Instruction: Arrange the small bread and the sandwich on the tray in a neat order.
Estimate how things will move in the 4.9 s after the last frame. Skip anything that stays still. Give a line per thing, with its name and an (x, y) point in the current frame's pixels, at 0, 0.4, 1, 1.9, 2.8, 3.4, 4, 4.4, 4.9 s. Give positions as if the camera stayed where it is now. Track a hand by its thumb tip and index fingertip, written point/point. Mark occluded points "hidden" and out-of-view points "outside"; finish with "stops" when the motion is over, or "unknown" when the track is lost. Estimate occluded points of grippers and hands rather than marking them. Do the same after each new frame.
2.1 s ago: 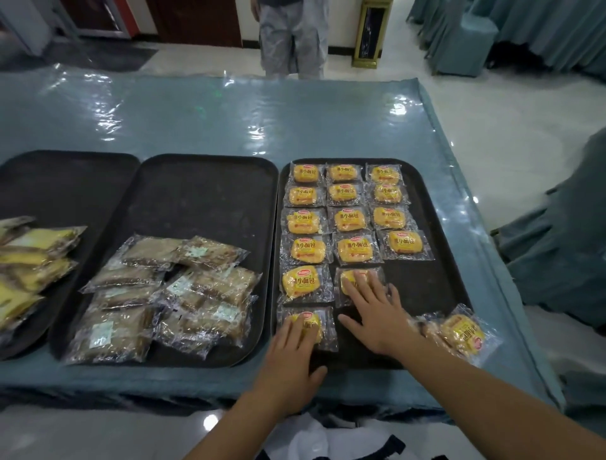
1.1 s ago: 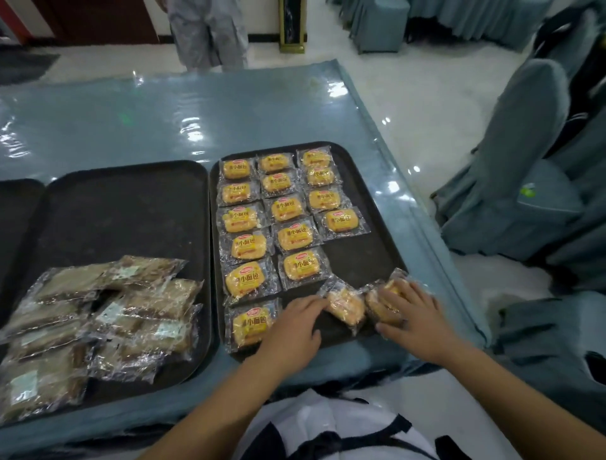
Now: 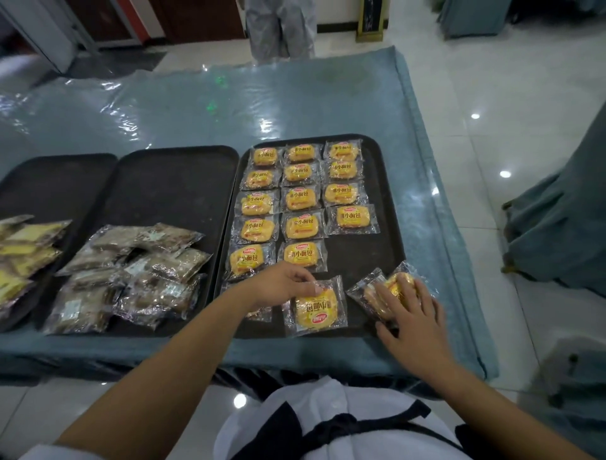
small yellow bread packet: (316, 306) (308, 297) (311, 309) (311, 304) (305, 300) (305, 299) (303, 298) stops
small yellow bread packet: (401, 286) (401, 286) (401, 286) (396, 291) (348, 253) stops
small yellow bread packet: (375, 295) (375, 295) (375, 295) (375, 295) (375, 295) (375, 295) (380, 302) (377, 308) (383, 294)
left hand: (324, 287)/(320, 291) (306, 306)/(307, 306) (329, 324)/(327, 292) (336, 321)/(332, 292) (324, 341)/(323, 292) (329, 330)/(319, 293) (319, 327)/(311, 296) (323, 319)/(323, 289) (367, 303)/(358, 290)
right hand: (379, 321)/(380, 281) (381, 323)/(381, 285) (381, 322)/(385, 281) (378, 305)/(400, 273) (358, 281)/(341, 254) (352, 266)/(340, 244) (407, 328)/(396, 301) (385, 335)/(378, 318) (411, 281)/(395, 288)

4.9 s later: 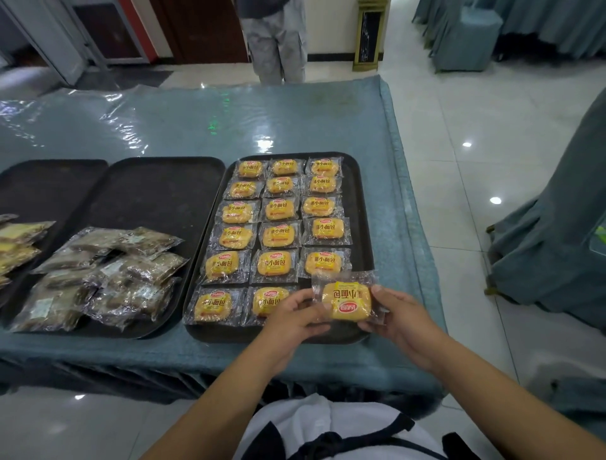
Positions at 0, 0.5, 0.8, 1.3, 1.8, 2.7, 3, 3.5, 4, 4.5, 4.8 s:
small yellow bread packet: (347, 301) (344, 297) (330, 306) (319, 296) (316, 299) (322, 301) stops
brown sandwich packet: (149, 242) (149, 242) (149, 242) (149, 242) (149, 242) (149, 242) (143, 239) (194, 216) (207, 184) (196, 176) (196, 175)
brown sandwich packet: (99, 238) (99, 238) (99, 238) (99, 238) (99, 238) (99, 238) (99, 238) (104, 235) (91, 222) (89, 222) (93, 227)
left hand: (329, 308)/(323, 297) (343, 336)/(336, 313) (284, 327)/(263, 292) (270, 303)/(251, 276) (268, 301)/(250, 273) (36, 286)/(40, 259) (49, 267)/(62, 248) (94, 238)/(112, 226) (90, 229)/(110, 218) (90, 228)/(109, 216) (102, 231)/(110, 217)
right hand: (372, 289)/(357, 296) (350, 289)/(346, 285) (326, 291)/(316, 286) (306, 295)/(314, 264) (305, 296)/(313, 265) (90, 286)/(117, 253) (103, 255)/(122, 225) (164, 219)/(160, 196) (169, 181)/(180, 166) (159, 181)/(171, 164) (143, 237)/(162, 217)

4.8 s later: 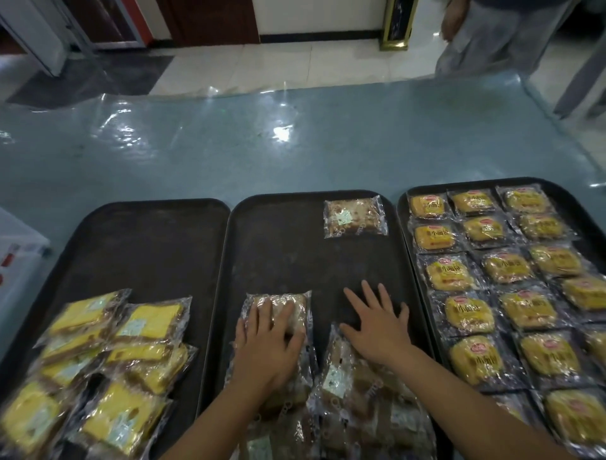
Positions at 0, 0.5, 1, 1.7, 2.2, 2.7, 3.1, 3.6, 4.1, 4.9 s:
brown sandwich packet: (276, 316) (269, 249) (271, 219) stops
brown sandwich packet: (263, 364) (263, 364) (263, 364) (278, 369) (267, 354) (268, 282) (267, 261) stops
brown sandwich packet: (383, 372) (383, 372) (383, 372) (377, 362) (382, 364) (381, 364) (381, 363) (383, 366) (384, 369) (364, 273)
left hand: (300, 325)/(289, 296) (288, 260)/(283, 236) (289, 229)/(283, 207) (282, 362)/(287, 329) (296, 376)/(283, 338) (288, 300)/(281, 272) (285, 276)/(279, 249) (287, 272)/(281, 245) (289, 341)/(274, 296) (288, 412)/(294, 367)
right hand: (340, 322)/(346, 287) (332, 318)/(343, 285) (343, 314)/(343, 284) (353, 342)/(369, 320) (358, 382)/(375, 343) (361, 385)/(377, 343) (360, 385)/(378, 345) (361, 390)/(379, 348) (367, 389)/(385, 349) (341, 303)/(352, 269)

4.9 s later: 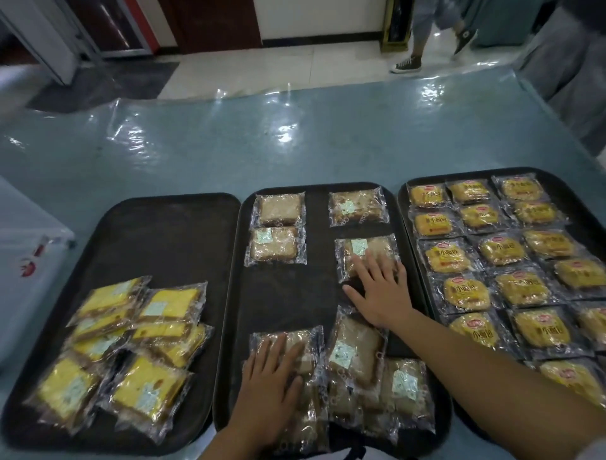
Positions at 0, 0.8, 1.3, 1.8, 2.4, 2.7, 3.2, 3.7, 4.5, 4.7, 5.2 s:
brown sandwich packet: (367, 257) (361, 243) stops
brown sandwich packet: (287, 353) (287, 353) (285, 356) (279, 335) (271, 293) (271, 283) stops
brown sandwich packet: (355, 348) (355, 348) (359, 346) (362, 350) (373, 367) (372, 366) (371, 363) (369, 362) (370, 317) (365, 305) (368, 286)
brown sandwich packet: (298, 417) (298, 417) (298, 417) (298, 417) (298, 417) (298, 417) (299, 414) (298, 413) (295, 405) stops
left hand: (299, 375)/(304, 339) (302, 371)/(301, 337) (311, 384)/(300, 341) (299, 355)/(294, 321) (278, 318)/(283, 285) (275, 312)/(281, 276) (267, 393)/(286, 370) (267, 419)/(289, 365) (280, 428)/(293, 370) (283, 426)/(292, 371) (285, 444)/(288, 369)
right hand: (346, 283)/(355, 252) (345, 280)/(351, 252) (349, 381)/(345, 343) (348, 378)/(351, 338) (349, 399)/(364, 355) (347, 398)/(367, 355) (345, 392)/(370, 356) (358, 402)/(367, 360) (355, 337)/(364, 305) (350, 322)/(358, 290) (352, 304)/(360, 274)

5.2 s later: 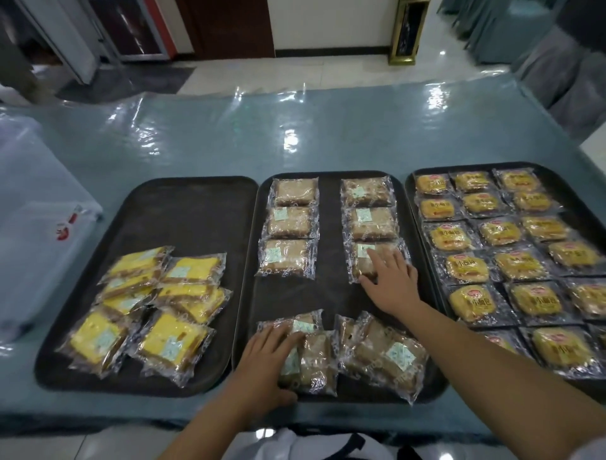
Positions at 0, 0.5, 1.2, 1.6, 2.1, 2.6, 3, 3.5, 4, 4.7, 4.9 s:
brown sandwich packet: (307, 361) (307, 357) (287, 288) (291, 305) (287, 304) stops
brown sandwich packet: (386, 353) (391, 354) (391, 356) (386, 353) (387, 353) (390, 354) (396, 352) (385, 301) stops
brown sandwich packet: (295, 326) (295, 326) (295, 326) (295, 326) (295, 326) (295, 326) (288, 364) (289, 364) (292, 365) (283, 357) (283, 358)
brown sandwich packet: (350, 340) (350, 340) (350, 340) (350, 340) (350, 340) (350, 340) (350, 340) (350, 340) (374, 356) (392, 361) (394, 362)
left hand: (298, 392)/(303, 326) (306, 379)/(312, 323) (280, 292)/(281, 265) (284, 314)/(293, 283) (314, 327)/(301, 292) (311, 322)/(298, 285) (347, 395)/(342, 341) (359, 411)/(346, 351) (324, 419)/(305, 368) (304, 403)/(293, 366) (305, 390)/(289, 354)
right hand: (361, 274)/(369, 248) (369, 362)/(376, 319) (370, 363)/(380, 320) (369, 361)/(380, 321) (368, 364)/(378, 325) (369, 368)/(379, 328) (373, 399)/(377, 343) (381, 343)/(375, 300) (358, 422)/(352, 369) (387, 420)/(373, 372) (389, 398)/(376, 363)

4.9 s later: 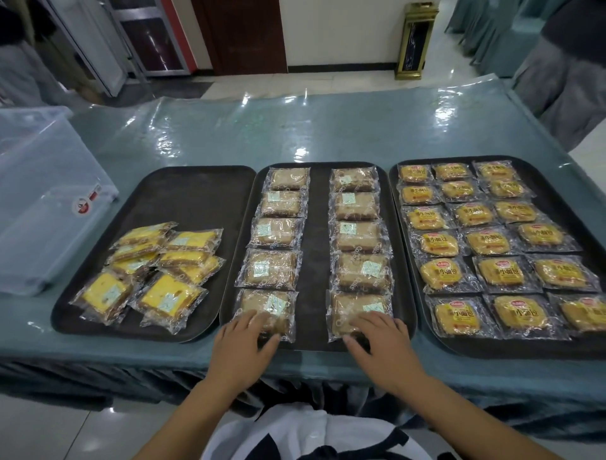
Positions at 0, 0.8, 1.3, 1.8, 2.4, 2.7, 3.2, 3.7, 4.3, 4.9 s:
yellow sandwich packet: (144, 234) (144, 234) (144, 234) (144, 234) (144, 234) (144, 234) (144, 234) (148, 233) (158, 232) (176, 190)
left hand: (279, 332)/(269, 308) (292, 306)/(279, 273) (267, 317)/(247, 288) (269, 342)/(254, 302) (99, 379)/(91, 332) (68, 370)/(65, 322) (95, 302)/(97, 267) (121, 247)/(122, 225) (155, 226)/(159, 216) (176, 189)/(174, 177)
right hand: (349, 335)/(345, 316) (341, 296)/(352, 270) (379, 331)/(385, 301) (356, 344)/(367, 309) (181, 348)/(198, 306) (155, 351)/(176, 309) (160, 279)/(179, 252) (170, 245)/(178, 231) (170, 238)/(187, 226) (171, 240)/(188, 228)

